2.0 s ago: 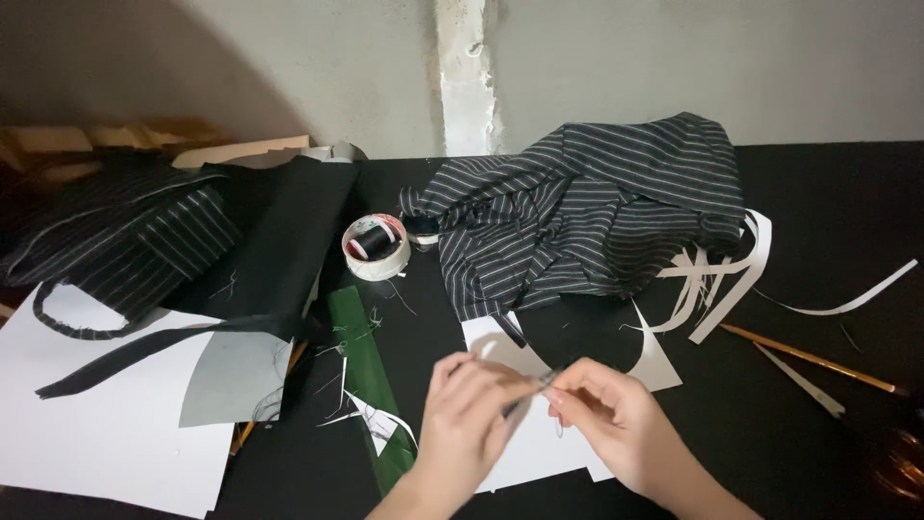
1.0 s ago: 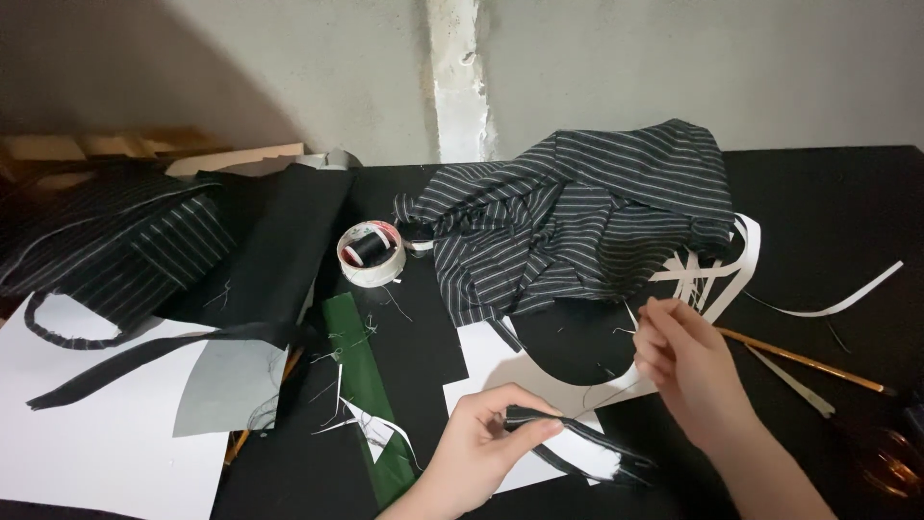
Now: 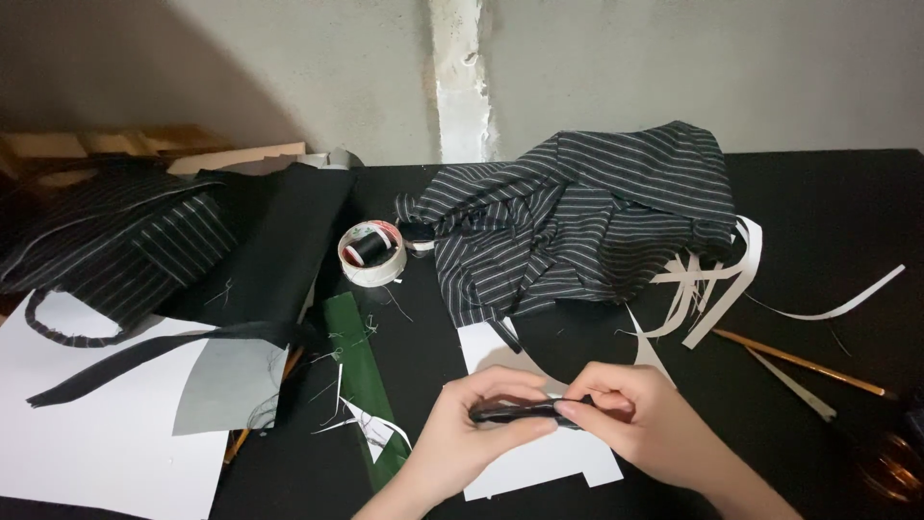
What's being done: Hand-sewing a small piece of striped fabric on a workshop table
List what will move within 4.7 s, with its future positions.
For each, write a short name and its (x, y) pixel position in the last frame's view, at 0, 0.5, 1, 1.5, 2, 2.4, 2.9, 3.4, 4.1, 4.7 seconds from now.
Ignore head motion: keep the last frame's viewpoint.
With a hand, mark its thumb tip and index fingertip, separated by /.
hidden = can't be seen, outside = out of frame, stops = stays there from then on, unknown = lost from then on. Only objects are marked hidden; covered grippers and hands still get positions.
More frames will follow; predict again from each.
small pinstriped fabric piece: (537, 412) (540, 388) (530, 397) (529, 394) (527, 390) (526, 390) (528, 389) (533, 390) (526, 396) (523, 390)
sewing needle with black thread: (589, 332) (566, 344) (545, 386) (549, 385) (541, 385) stops
left hand: (552, 428)/(545, 399) (528, 388)/(529, 384) (534, 394)/(528, 391) (536, 398)/(532, 381) (524, 388)/(517, 384) (526, 389)/(521, 390) (523, 395)/(523, 398) (521, 398)/(522, 401) (527, 392)/(526, 390) (528, 389)/(527, 385)
right hand: (562, 411)/(572, 424) (599, 365)/(563, 353) (562, 401)/(546, 402) (563, 395)/(548, 391) (559, 397)/(551, 399) (557, 402)/(551, 414) (549, 406)/(551, 421) (545, 407)/(544, 417) (557, 393)/(548, 396) (548, 404)/(532, 378)

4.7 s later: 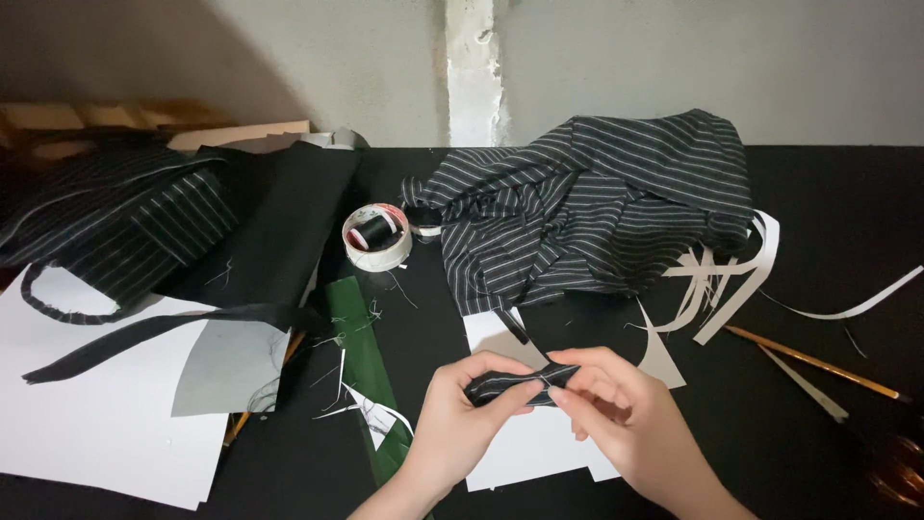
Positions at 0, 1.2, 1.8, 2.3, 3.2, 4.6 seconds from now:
sewing needle with black thread: (546, 381) (572, 360) (553, 382) (564, 377) (543, 378) (533, 398)
left hand: (540, 382)/(538, 378) (537, 382)/(543, 372) (545, 389)/(533, 371) (521, 373)/(537, 362) (523, 381)/(528, 372) (523, 394)/(522, 393)
right hand: (560, 398)/(544, 371) (586, 366)/(576, 367) (568, 390)/(564, 389) (578, 392)/(576, 383) (561, 397)/(550, 399) (539, 409)/(535, 413)

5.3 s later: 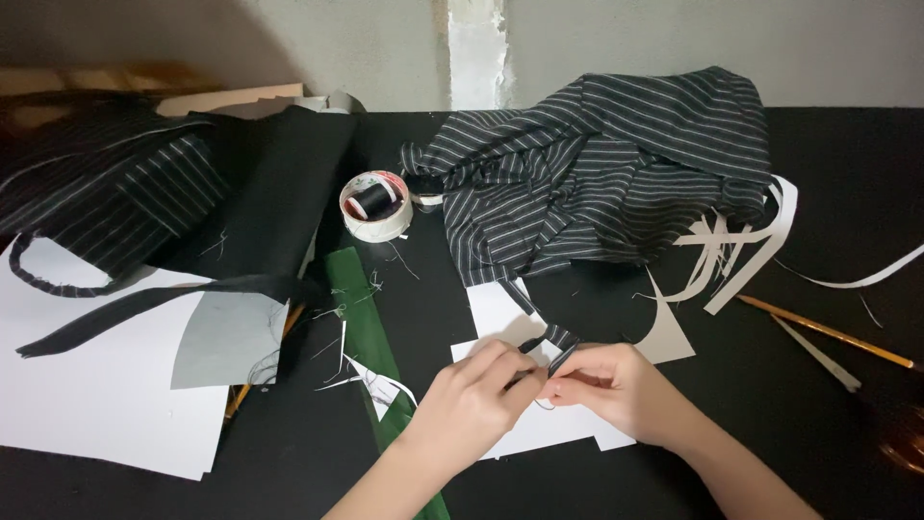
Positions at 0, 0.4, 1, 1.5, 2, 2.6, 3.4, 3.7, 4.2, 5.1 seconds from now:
small pinstriped fabric piece: (552, 348) (554, 351) (540, 345) (531, 347) (534, 343) (536, 346) (545, 348) (543, 347) (549, 345) (547, 339)
sewing needle with black thread: (543, 390) (537, 384) (561, 350) (566, 335) (541, 359) (542, 359) (537, 384) (540, 393) (544, 385) (552, 371)
left hand: (524, 367)/(529, 377) (516, 375)/(525, 372) (545, 369)/(538, 340) (534, 358)/(531, 347) (533, 351)/(535, 343) (534, 357)/(534, 350) (515, 361)/(522, 372) (525, 368)/(527, 376) (535, 368)/(538, 377) (527, 368)/(535, 377)
right hand: (550, 390)/(544, 400) (545, 390)/(536, 396) (576, 358)/(563, 364) (580, 355)/(565, 346) (558, 377)/(544, 374) (560, 376)/(544, 373) (548, 379)/(537, 387) (551, 383)/(547, 394) (555, 364)/(550, 391) (560, 361)/(561, 339)

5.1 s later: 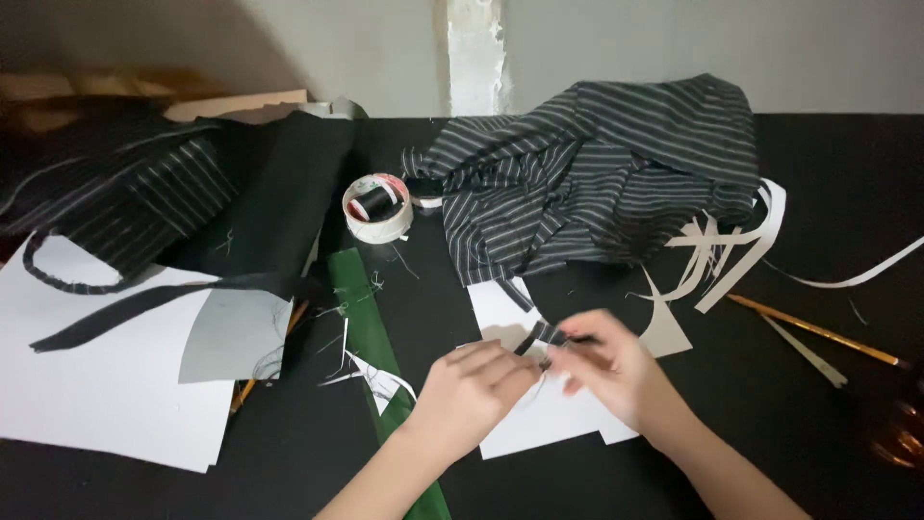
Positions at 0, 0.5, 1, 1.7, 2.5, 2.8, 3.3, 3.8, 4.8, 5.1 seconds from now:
small pinstriped fabric piece: (541, 338) (567, 398) (565, 393) (571, 415) (545, 366) (543, 365) (545, 367) (544, 364) (542, 359) (543, 357)
sewing needle with black thread: (546, 368) (566, 388) (645, 270) hidden hidden hidden hidden (565, 353) (559, 343) (559, 350)
left hand: (521, 366)/(529, 374) (566, 403)/(564, 393) (559, 401)/(550, 389) (561, 415)/(550, 379) (561, 368)/(561, 355) (556, 362)/(559, 358) (556, 365)/(551, 361) (551, 362)/(551, 361) (538, 352)/(536, 351) (539, 352)/(538, 352)
right hand: (554, 360)/(555, 338) (565, 371)/(564, 392) (659, 283)/(649, 291) (570, 426)/(538, 395) (567, 375)/(578, 381) (566, 372)/(579, 381) (576, 372)/(581, 382) (579, 367)/(583, 378) (584, 354)/(568, 353) (571, 366)/(553, 342)

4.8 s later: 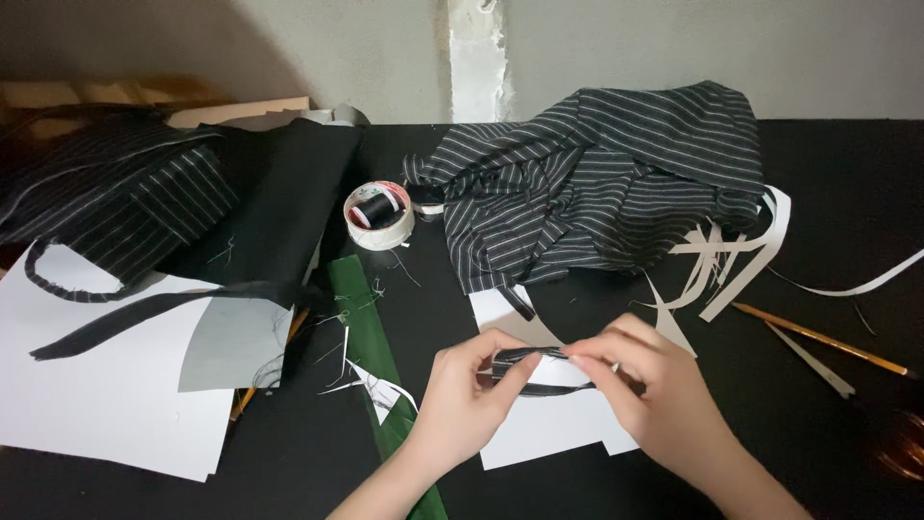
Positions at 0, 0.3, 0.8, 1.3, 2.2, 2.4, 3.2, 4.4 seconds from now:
small pinstriped fabric piece: (540, 367) (540, 365) (542, 364) (547, 368) (544, 379) (543, 376) (550, 345) (558, 376)
sewing needle with black thread: (557, 351) (556, 358) (555, 360) (559, 368) (551, 372) (549, 371) hidden (559, 365)
left hand: (535, 360)/(534, 359) (536, 361)/(536, 360) (538, 364)/(534, 364) (519, 378)/(537, 364) (518, 382)/(542, 372) (509, 375)/(539, 372) (547, 389)/(550, 390) (517, 377)/(553, 371)
right hand: (582, 362)/(566, 361) (568, 374)/(551, 350) (569, 376)/(558, 360) (570, 379)/(569, 401) (564, 384)/(559, 387) (556, 379)/(559, 390) (560, 366)/(569, 389) (570, 366)/(563, 372)

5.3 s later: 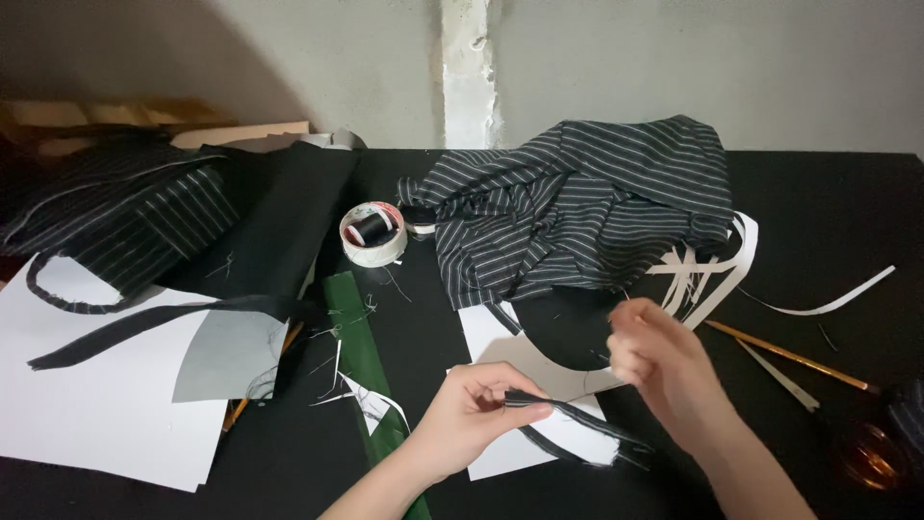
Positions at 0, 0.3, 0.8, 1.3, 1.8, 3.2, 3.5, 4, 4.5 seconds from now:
small pinstriped fabric piece: (572, 428) (553, 452) (546, 396) (543, 408) (539, 404) (517, 370) stops
sewing needle with black thread: (625, 295) hidden hidden hidden hidden (534, 374) (532, 374) (541, 363) (541, 369)
left hand: (549, 412)/(546, 402) (549, 431)/(544, 391) (508, 400)/(549, 362) (531, 397)/(537, 400) (538, 403)/(545, 402) (519, 374)/(512, 367) (518, 372)/(511, 371) (520, 372)/(513, 369) (519, 372)/(517, 357)
right hand: (616, 326)/(620, 339) (550, 429)/(518, 399) (557, 400)/(573, 410) (554, 413)/(563, 421) (550, 404)/(563, 417) (552, 388)/(547, 395) (549, 387)/(545, 393) (557, 375)/(551, 374) (553, 378)/(545, 385)

